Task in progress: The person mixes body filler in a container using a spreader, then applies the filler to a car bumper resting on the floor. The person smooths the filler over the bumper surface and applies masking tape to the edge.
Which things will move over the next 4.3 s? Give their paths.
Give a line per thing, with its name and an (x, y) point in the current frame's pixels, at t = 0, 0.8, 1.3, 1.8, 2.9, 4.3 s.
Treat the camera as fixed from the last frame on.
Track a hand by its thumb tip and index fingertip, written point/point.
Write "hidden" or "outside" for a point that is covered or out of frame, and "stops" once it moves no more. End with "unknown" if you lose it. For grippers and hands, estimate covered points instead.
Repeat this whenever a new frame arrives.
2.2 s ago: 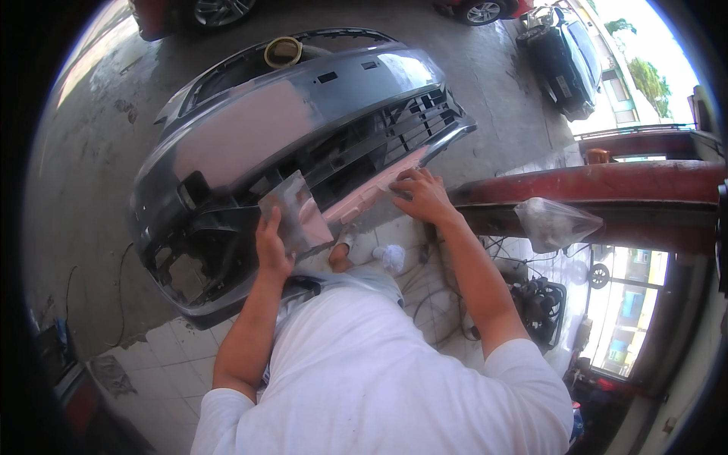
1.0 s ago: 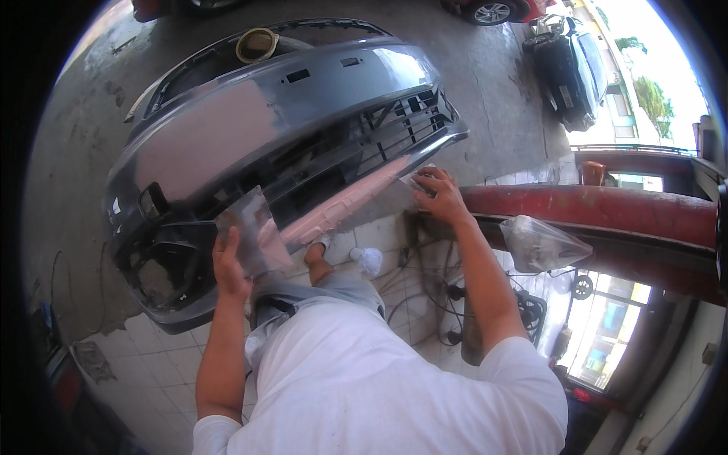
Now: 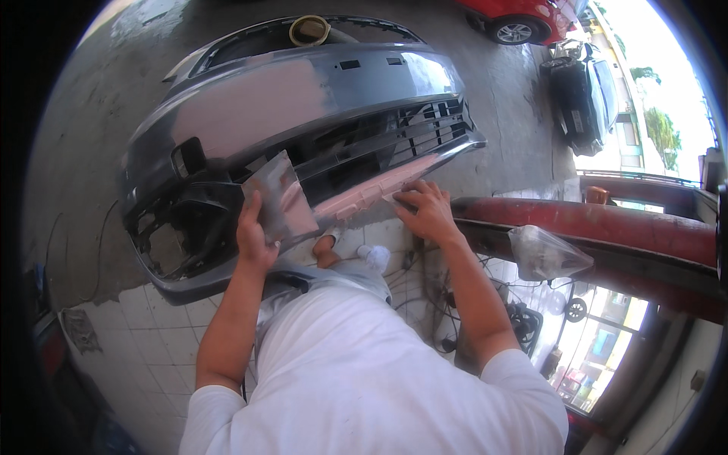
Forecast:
large metal filler spreader: (280, 199) (271, 198) (269, 204) (310, 197) (272, 201) (219, 206)
small stained metal spreader: (402, 199) (348, 210) (357, 212) (368, 201) (437, 168) (363, 223)
left hand: (254, 191)/(264, 182) (250, 192)/(260, 180) (247, 197)/(254, 187) (296, 194)/(300, 181) (246, 201)/(243, 192) (189, 200)/(198, 188)
right hand: (393, 211)/(393, 194) (344, 233)/(343, 215) (352, 224)/(352, 206) (362, 232)/(358, 207) (435, 182)/(432, 169) (346, 246)/(349, 223)

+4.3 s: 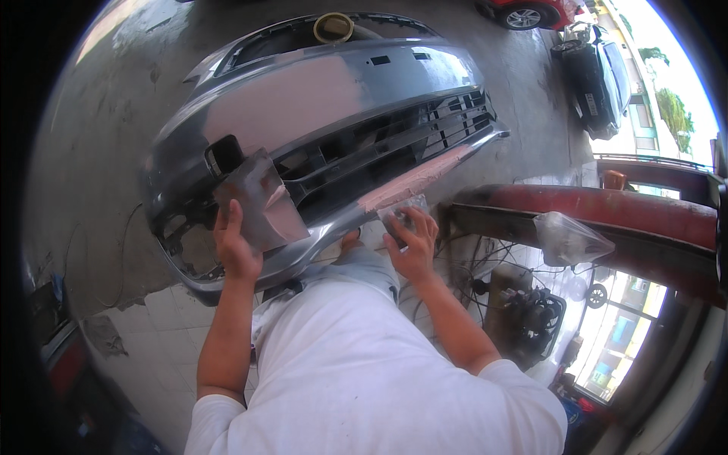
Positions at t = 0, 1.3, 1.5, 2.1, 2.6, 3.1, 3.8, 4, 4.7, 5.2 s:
large metal filler spreader: (262, 205) (340, 203) (355, 196) (379, 162) (183, 179) (207, 182) (228, 132) (226, 132) (229, 121) (229, 121)
small stained metal spreader: (402, 214) (446, 180) (472, 200) (407, 176) (334, 101) (314, 137) (349, 97) (355, 100) stops
roll of masking tape: (333, 28) (333, 28) (333, 28) (333, 28) (333, 28) (333, 28) (333, 28) (331, 30) (287, 26) (305, 177)
left hand: (231, 201)/(237, 188) (310, 194)/(308, 181) (328, 190)/(325, 180) (355, 180)/(355, 159) (152, 186)/(160, 176) (177, 190)/(183, 182) (216, 135)/(202, 128) (210, 140)/(200, 132) (268, 89)/(218, 34) (311, 209)/(281, 117)
right hand: (386, 237)/(389, 215) (430, 183)/(439, 172) (454, 216)/(454, 191) (397, 215)/(380, 185) (329, 116)/(328, 99) (312, 162)/(309, 142) (345, 124)/(345, 109) (345, 37)/(358, 33) (297, 30)/(294, 34) (311, 234)/(312, 206)

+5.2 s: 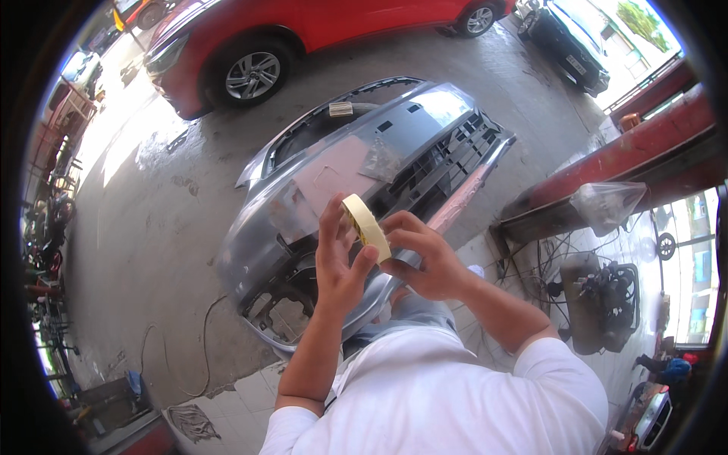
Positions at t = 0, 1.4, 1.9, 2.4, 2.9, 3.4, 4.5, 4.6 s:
roll of masking tape: (365, 229) (519, 396) (487, 395) (414, 189) (389, 146) stops
strip of masking tape: hidden (493, 370) (443, 396) (357, 322) (400, 224) (423, 306) (464, 344) (453, 344)
left hand: (376, 247)/(335, 196) (473, 329)/(468, 330) (436, 401)/(445, 398) (354, 321)/(359, 301) (374, 239)/(398, 204) outside (434, 344)/(443, 338) (438, 335)/(446, 334)
right hand: (381, 268)/(376, 248) (506, 396)/(511, 387) (453, 409)/(453, 404) (395, 208)/(381, 178) (413, 236)/(394, 197) (446, 323)/(434, 309) (513, 331)/(527, 318) (475, 328)/(484, 314)

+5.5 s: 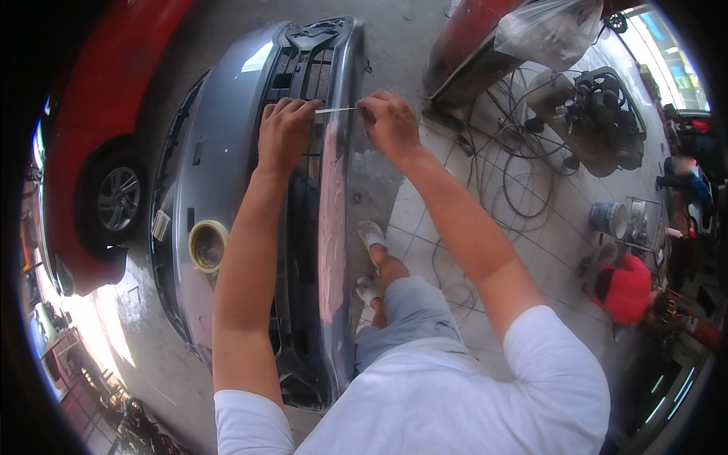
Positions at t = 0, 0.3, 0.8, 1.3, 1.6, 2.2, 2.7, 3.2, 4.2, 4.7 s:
strip of masking tape: (336, 110) (336, 116) (338, 129) (338, 137) (338, 142) (338, 153) (337, 165) (336, 177) (334, 203) (333, 215)
left hand: (308, 113)/(318, 105) (307, 122)/(316, 114) (315, 140)/(321, 135) (312, 149)/(322, 141) (312, 154)/(321, 147) (312, 165)/(323, 160) (315, 178)/(321, 172) (310, 192)/(319, 185) (310, 218)/(318, 212) (310, 231)/(317, 223)
right hand: (364, 112)/(359, 108) (362, 121)/(356, 117) (358, 139)/(351, 132) (355, 147)/(354, 142) (356, 152)/(355, 148) (357, 163)/(356, 158) (355, 174)/(353, 170) (355, 187)/(352, 182) (353, 214)/(352, 207) (352, 225)/(351, 220)

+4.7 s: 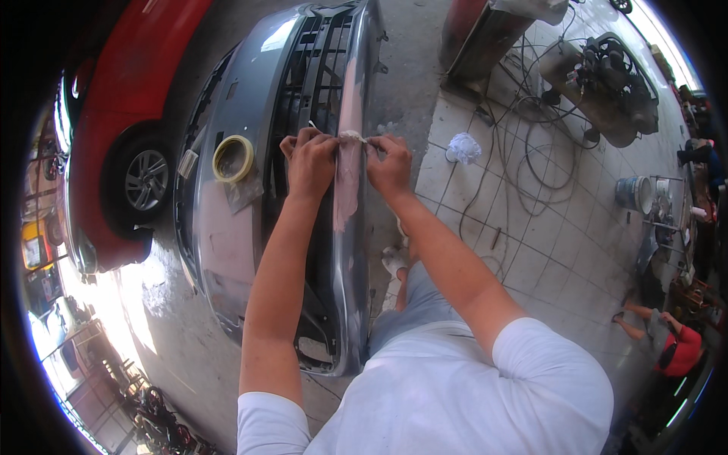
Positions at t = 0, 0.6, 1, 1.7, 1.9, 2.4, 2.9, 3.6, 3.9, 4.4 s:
strip of masking tape: (351, 135) (350, 152) (349, 161) (348, 179) (348, 184) (348, 198) (347, 212) (346, 236) (345, 247) (341, 292)
left hand: (329, 150)/(336, 143) (327, 167)/(334, 162) (326, 176)/(333, 170) (323, 194)/(333, 186) (324, 199)/(333, 192) (325, 211)/(330, 204) (322, 225)/(330, 218) (323, 247)/(329, 241) (321, 256)/(329, 252) (308, 300)/(312, 296)
right hand: (370, 146)/(369, 142) (371, 162)/(368, 158) (370, 170)/(367, 166) (369, 188)/(366, 184) (368, 194)/(366, 189) (367, 207)/(365, 202) (367, 219)/(364, 216) (367, 240)/(365, 237) (367, 251)/(365, 247) (374, 287)/(366, 279)

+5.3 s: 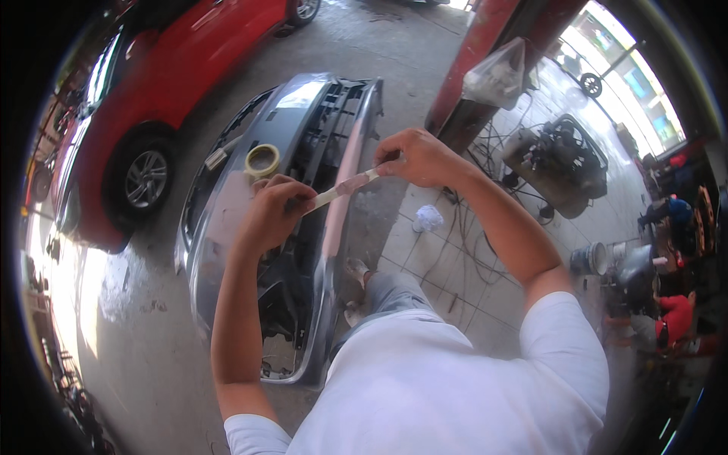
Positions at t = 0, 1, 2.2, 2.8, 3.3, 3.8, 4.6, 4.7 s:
large metal filler spreader: (214, 259) (214, 259) (214, 259) (214, 259) (227, 274) (224, 268) (429, 250) (422, 255)
small stained metal spreader: (262, 179) (262, 179) (262, 179) (286, 161) (413, 133) (373, 244) (444, 230) (446, 225)
roll of masking tape: (263, 160) (263, 160) (279, 129) (275, 135) stops
strip of masking tape: (345, 188) (391, 182) hidden hidden hidden hidden hidden hidden
left hand: (309, 206)/(308, 195) (240, 191)/(235, 186) (276, 185)/(283, 186) (286, 188)/(293, 189) (227, 279)/(210, 292) (213, 278)/(203, 269) (437, 256)/(421, 247) (435, 260)/(417, 253)
right hand: (378, 171)/(379, 165) (402, 173)/(398, 173) (291, 141)/(287, 133) (286, 150)/(281, 153) (413, 124)/(390, 129) (363, 217)/(345, 218) (443, 224)/(436, 225) (450, 221)/(443, 217)

